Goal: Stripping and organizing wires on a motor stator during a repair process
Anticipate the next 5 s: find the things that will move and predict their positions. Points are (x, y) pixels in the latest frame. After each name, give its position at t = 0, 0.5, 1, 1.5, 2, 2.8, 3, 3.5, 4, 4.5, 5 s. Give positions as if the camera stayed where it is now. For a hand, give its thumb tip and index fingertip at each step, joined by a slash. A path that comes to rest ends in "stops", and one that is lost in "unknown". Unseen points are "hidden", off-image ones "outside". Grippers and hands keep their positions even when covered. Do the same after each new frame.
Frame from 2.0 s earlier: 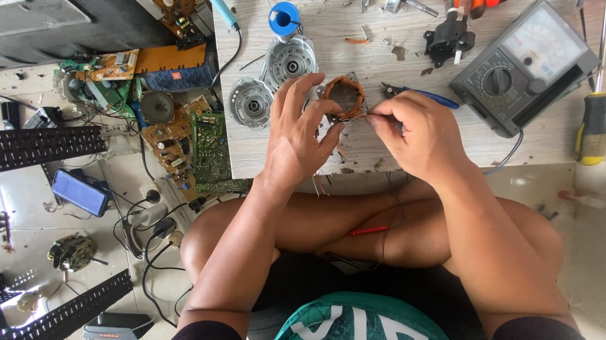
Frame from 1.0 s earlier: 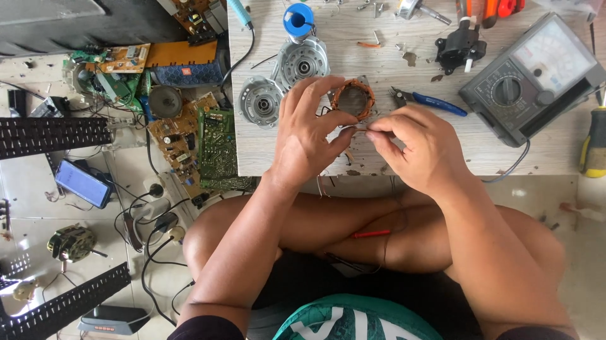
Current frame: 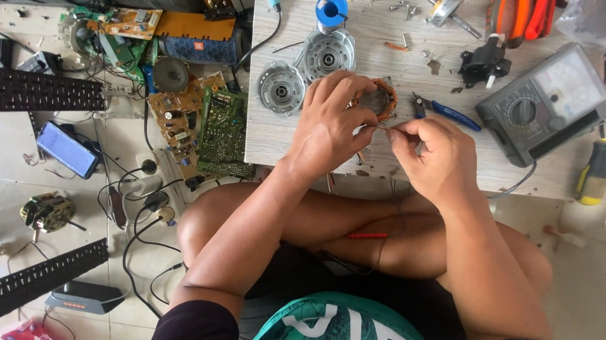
copper-wound motor stator: (376, 100) (375, 100) (374, 101) (374, 100) (374, 101) (371, 101) (371, 100) (376, 100) (385, 92) stops
short tan wire sleeve: (384, 129) (381, 129) (380, 132) (374, 127) (373, 127) (379, 125) (393, 121) (362, 150) (392, 133) stops
orange wire sleeve with white tip: (396, 46) (396, 46) (396, 46) (396, 46) (396, 46) (396, 46) (396, 46) (396, 46) (396, 46) outside (391, 116)
left hand: (374, 124)/(368, 125) (368, 124)/(366, 123) (369, 125)/(365, 124) (367, 126)/(366, 122) (364, 126)/(362, 114) (373, 130)/(366, 120) (376, 126)/(367, 117) (370, 113)/(367, 101) (338, 89)/(361, 75) (301, 81)/(328, 66) (374, 125)/(383, 118)
right hand: (391, 130)/(401, 134) (393, 129)/(398, 137) (386, 134)/(394, 134) (380, 128)/(388, 132) (380, 130)/(391, 133) (384, 126)/(390, 128) (398, 119)/(408, 116) (376, 156)/(376, 155) (420, 121)/(427, 114) (405, 26)/(407, 22) (389, 114)/(396, 104)

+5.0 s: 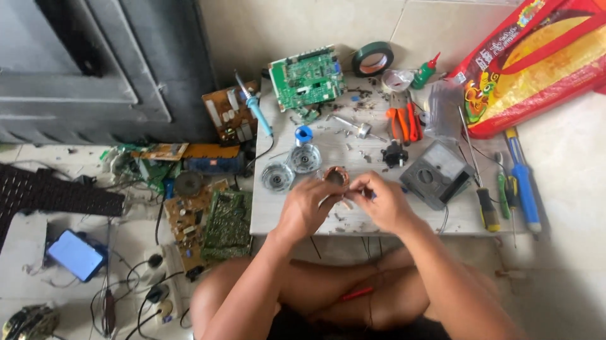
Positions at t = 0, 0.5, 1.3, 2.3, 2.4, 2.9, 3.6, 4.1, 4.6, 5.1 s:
blue-handled wire cutters: (366, 192) (373, 189) (390, 185) (372, 199) (372, 203) (377, 207) (369, 207) (379, 208) (375, 208) (381, 202)
orange wire sleeve with white tip: (347, 191) (347, 181) (330, 183) (363, 178) (365, 178) (368, 188) (361, 178) (369, 192) (363, 186) (367, 180)
left hand: (338, 198)/(342, 193) (336, 188)/(337, 186) (321, 180)/(321, 180) (352, 191)/(349, 191) (353, 190)/(350, 191) (355, 193)/(355, 192) (350, 193)/(352, 191) (356, 202)/(356, 201) (352, 197)/(353, 201) (358, 195)/(357, 199)
right hand: (347, 194)/(350, 186) (376, 204)/(384, 195) (396, 174)/(391, 186) (361, 206)/(371, 215) (366, 208)/(375, 220) (368, 212)/(376, 217) (362, 211)/(374, 220) (370, 209)/(382, 221) (368, 210)/(372, 219) (376, 206)/(385, 218)

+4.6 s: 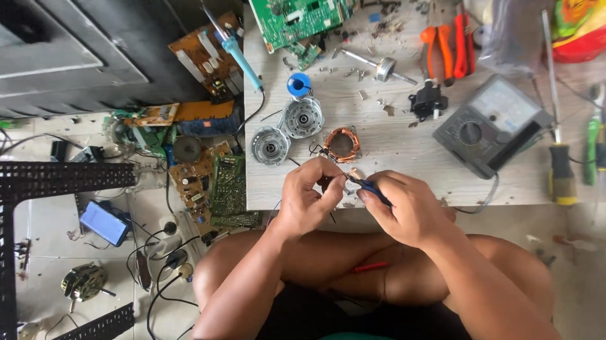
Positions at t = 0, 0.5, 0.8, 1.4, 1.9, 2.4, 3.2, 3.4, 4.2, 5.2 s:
blue-handled wire cutters: (372, 189) (380, 180) (453, 146) (391, 175) (388, 171) (391, 189) (371, 172) (374, 176) (380, 184) (380, 186)
orange wire sleeve with white tip: (346, 175) (353, 171) (331, 181) (360, 180) (358, 172) (364, 183) (349, 165) (351, 168) (355, 168) (354, 173)
left hand: (341, 177)/(343, 182) (347, 176)/(346, 181) (326, 190)/(324, 193) (353, 183)/(350, 183) (357, 179)/(351, 168) (359, 185)/(356, 177) (344, 169)/(343, 162) (345, 175)/(345, 166) (350, 177)/(349, 171) (347, 178)/(350, 183)
right hand: (363, 192)/(371, 198) (373, 186)/(388, 197) (473, 142)/(465, 160) (369, 178)/(369, 174) (368, 169)/(368, 168) (365, 189)/(367, 187) (359, 185)/(372, 180) (365, 186)/(374, 182) (366, 190)/(392, 197) (372, 188)/(385, 198)

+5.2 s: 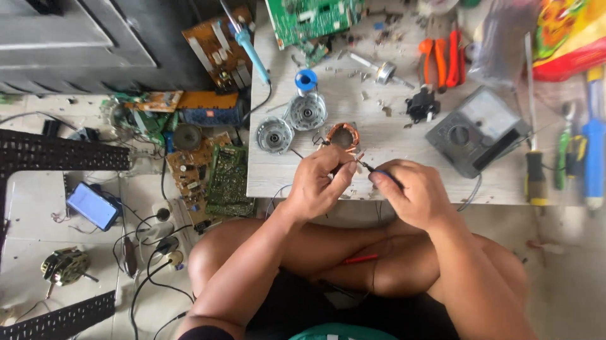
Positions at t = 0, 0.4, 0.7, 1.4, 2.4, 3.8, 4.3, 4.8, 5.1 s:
blue-handled wire cutters: (381, 174) (380, 176) (424, 148) (392, 150) (392, 144) stops
orange wire sleeve with white tip: (358, 160) (360, 161) (367, 167) (357, 153) (368, 170) (367, 174) (375, 152) (364, 156) (359, 152)
left hand: (352, 163)/(354, 169) (353, 166)/(356, 170) (359, 173)/(358, 179) (353, 160)/(354, 162) (361, 169)/(360, 163) (363, 173)/(364, 170) (332, 153)/(334, 143) (347, 149)/(344, 147) (346, 147)/(345, 145)
right hand: (373, 176)/(383, 188) (375, 179)/(378, 186) (429, 136)/(416, 157) (387, 166)/(401, 157) (371, 170)/(377, 168) (371, 176)/(371, 174) (384, 149)/(383, 149) (370, 156)/(373, 155) (369, 153)/(366, 152)

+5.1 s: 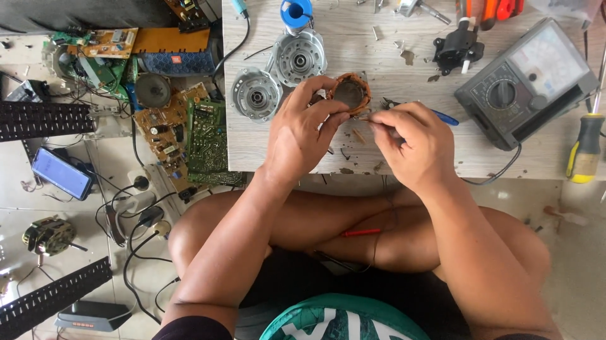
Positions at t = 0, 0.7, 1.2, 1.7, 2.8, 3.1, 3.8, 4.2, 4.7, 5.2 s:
orange wire sleeve with white tip: (365, 118) (364, 120) (364, 117) (360, 117) (353, 117) (349, 117) (354, 118) (354, 119) (358, 119) (353, 119)
left hand: (348, 111)/(346, 109) (346, 113)/(344, 108) (340, 116)/(343, 106) (340, 117)/(343, 107) (339, 113)/(342, 108) (340, 115)/(341, 108) (337, 116)/(339, 108) (337, 117)/(339, 109) (343, 129)/(340, 110) (341, 122)/(345, 111)
right hand: (377, 119)/(374, 118) (370, 120)/(374, 120) (372, 119)/(376, 117) (366, 118)/(370, 117) (363, 120)/(361, 121) (358, 119)/(357, 121) (364, 118)/(368, 121) stops

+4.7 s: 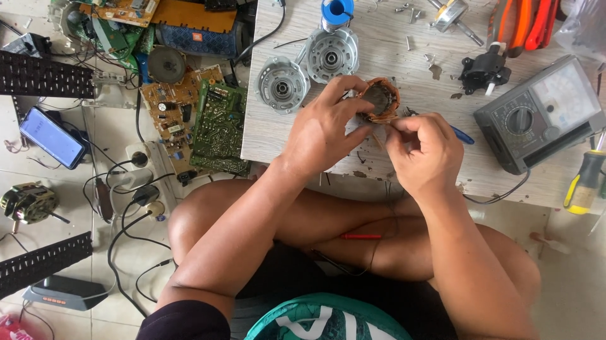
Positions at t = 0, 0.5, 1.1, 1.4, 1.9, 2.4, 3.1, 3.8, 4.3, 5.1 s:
short tan wire sleeve: (376, 142) (376, 142) (376, 142) (376, 142) (377, 140) (401, 138) (386, 139) (383, 148) (379, 148) (387, 133)
left hand: (368, 131)/(368, 111) (367, 123)/(373, 112) (368, 126)/(376, 114) (370, 122)/(375, 114) (372, 121)/(376, 110) (386, 139)/(395, 126) (391, 141)/(392, 135) (397, 156)/(394, 152) (395, 163)/(395, 150) (392, 129)/(395, 121)
right hand: (391, 122)/(397, 127) (389, 123)/(394, 125) (387, 122)/(391, 124) (387, 123)/(393, 121) (383, 145)/(387, 138) (409, 145)/(405, 146) (393, 136)/(390, 139) (389, 161)/(389, 156) (389, 155)/(391, 151) (392, 138)/(397, 134)

